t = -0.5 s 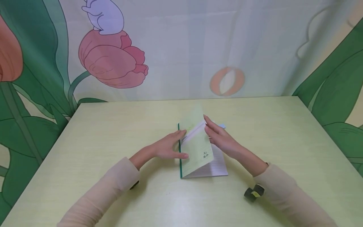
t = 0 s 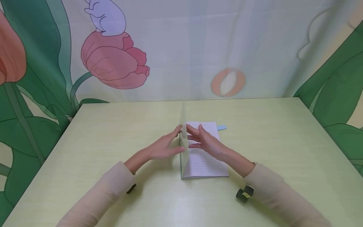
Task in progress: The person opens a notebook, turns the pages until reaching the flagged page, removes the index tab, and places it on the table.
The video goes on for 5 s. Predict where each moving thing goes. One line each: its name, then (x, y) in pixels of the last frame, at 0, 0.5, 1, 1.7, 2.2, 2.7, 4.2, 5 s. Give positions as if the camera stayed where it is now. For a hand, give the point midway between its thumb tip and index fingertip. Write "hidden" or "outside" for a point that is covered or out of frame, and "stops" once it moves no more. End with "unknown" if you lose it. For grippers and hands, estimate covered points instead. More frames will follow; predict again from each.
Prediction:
green-covered lined notebook: (199, 148) (196, 149) (190, 148) (181, 149) stops
left hand: (183, 133) (172, 125) (165, 127) (146, 139) (146, 147) (146, 151) (147, 145) (148, 145)
right hand: (190, 123) (179, 128) (178, 131) (200, 140) (198, 143) unknown

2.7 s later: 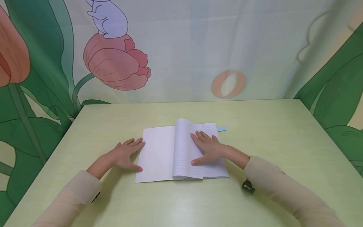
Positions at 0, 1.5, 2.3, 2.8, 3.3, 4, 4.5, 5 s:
left hand: (147, 152) (147, 146) (148, 146) (149, 145) (149, 144) (149, 137) (148, 134) (149, 139)

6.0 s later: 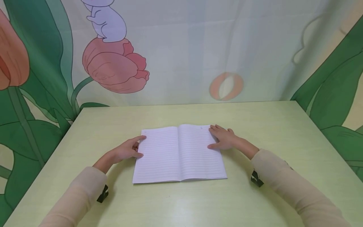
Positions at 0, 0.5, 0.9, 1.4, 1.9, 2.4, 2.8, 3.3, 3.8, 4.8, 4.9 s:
right hand: (207, 135) (206, 135) (206, 136) (201, 138) (195, 141) (186, 144) (177, 148) unknown

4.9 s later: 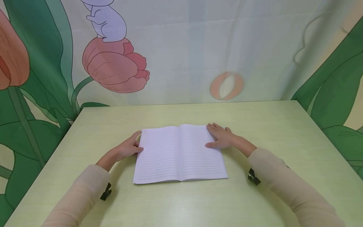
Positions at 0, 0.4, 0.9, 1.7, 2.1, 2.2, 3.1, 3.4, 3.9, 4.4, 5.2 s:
right hand: (205, 133) (204, 133) (204, 133) (205, 126) (195, 128) (191, 128) (169, 139) (165, 140) (166, 140) (182, 136) (207, 131)

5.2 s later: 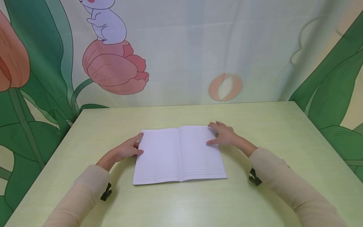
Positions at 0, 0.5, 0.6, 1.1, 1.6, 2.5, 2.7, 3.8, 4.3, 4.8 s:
right hand: (206, 132) (206, 134) (206, 134) (207, 134) (205, 131) (186, 128) (181, 130) (164, 138) (179, 136) (196, 133)

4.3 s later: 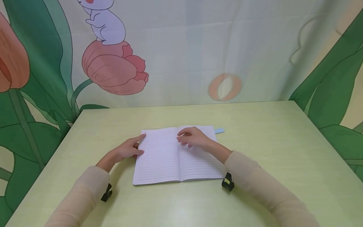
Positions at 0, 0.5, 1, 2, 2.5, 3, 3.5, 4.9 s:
right hand: (178, 136) (196, 133) (204, 135) (204, 136) (207, 126) (194, 128) (181, 132) (177, 137)

